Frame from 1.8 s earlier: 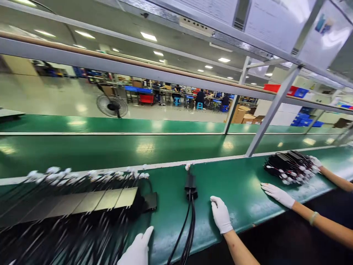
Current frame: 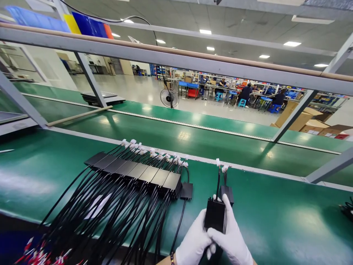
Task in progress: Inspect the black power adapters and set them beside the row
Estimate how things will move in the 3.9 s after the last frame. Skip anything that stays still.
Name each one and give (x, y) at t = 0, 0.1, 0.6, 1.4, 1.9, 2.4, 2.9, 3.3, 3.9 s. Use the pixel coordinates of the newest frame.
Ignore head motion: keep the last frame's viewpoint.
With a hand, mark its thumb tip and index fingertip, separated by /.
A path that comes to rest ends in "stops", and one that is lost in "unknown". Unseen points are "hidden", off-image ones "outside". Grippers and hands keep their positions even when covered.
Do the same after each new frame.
black power adapter with white connector: (215, 215) (214, 215) (215, 222) (221, 221) (219, 216) (215, 218) (214, 210) (206, 206) (191, 193)
left hand: (222, 232)/(217, 217) (220, 232)/(216, 219) (208, 213)/(214, 241) (223, 246)/(221, 208) (218, 234)/(211, 208) (219, 237)/(220, 227) (214, 232)/(209, 206) (204, 225)/(196, 203) (190, 212)/(183, 197)
right hand: (210, 230)/(224, 197) (210, 228)/(221, 197) (221, 206)/(219, 212) (224, 203)/(215, 201) (226, 206)/(220, 195) (223, 206)/(220, 195) (209, 215)/(216, 193) (210, 209)/(214, 191) (192, 194)/(196, 184)

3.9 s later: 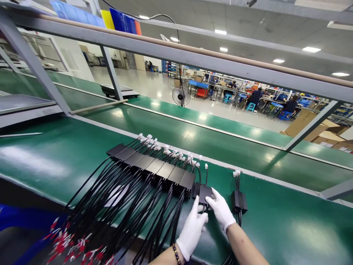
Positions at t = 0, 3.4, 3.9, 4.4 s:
black power adapter with white connector: (238, 200) hidden (218, 224) (218, 225)
right hand: (207, 197)/(209, 187) (225, 211)/(243, 188) (230, 218)/(226, 202) (223, 218)/(222, 209)

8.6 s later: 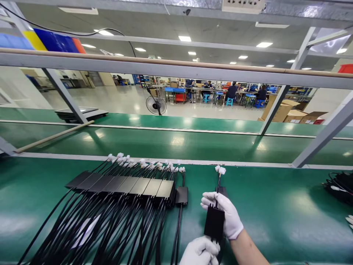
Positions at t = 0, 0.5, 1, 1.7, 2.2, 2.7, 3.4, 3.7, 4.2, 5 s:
black power adapter with white connector: (215, 223) (199, 214) (188, 195) (179, 192) stops
black power adapter with white connector: (222, 191) (222, 191) (222, 191) (220, 191) (219, 191) (216, 203) (205, 215) (205, 222) (200, 224) (201, 233)
left hand: (216, 253)/(213, 254) (198, 245)/(199, 246) (193, 228)/(194, 221) (174, 237)/(178, 223) (201, 252)/(207, 247) (211, 232)/(216, 226) (207, 230)/(209, 229) (210, 237)/(211, 229) (201, 227)/(207, 230) (188, 220)/(213, 250)
right hand: (218, 194)/(209, 195) (199, 216)/(206, 196) (187, 194)/(196, 181) (207, 185)/(209, 176) (214, 194)/(219, 181) (221, 195)/(212, 188) (205, 213)/(207, 196) (213, 199)/(206, 204) (203, 220)/(202, 207) (212, 214)/(204, 212)

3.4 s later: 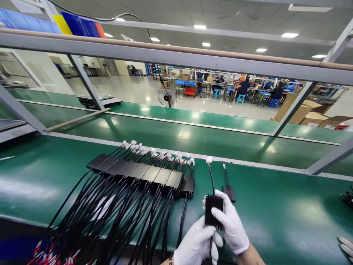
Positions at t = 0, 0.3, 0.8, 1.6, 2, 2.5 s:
black power adapter with white connector: (213, 211) (213, 218) (209, 219) (209, 227) (211, 228) (213, 232)
left hand: (214, 225)/(217, 224) (218, 233)/(219, 225) (209, 221)/(214, 225) (195, 213)/(219, 245) (196, 216)/(216, 241) (201, 215)/(220, 246)
right hand: (214, 209)/(216, 192) (223, 196)/(215, 200) (212, 215)/(211, 203) (221, 211)/(212, 207) (205, 221)/(207, 204) (213, 202)/(211, 215)

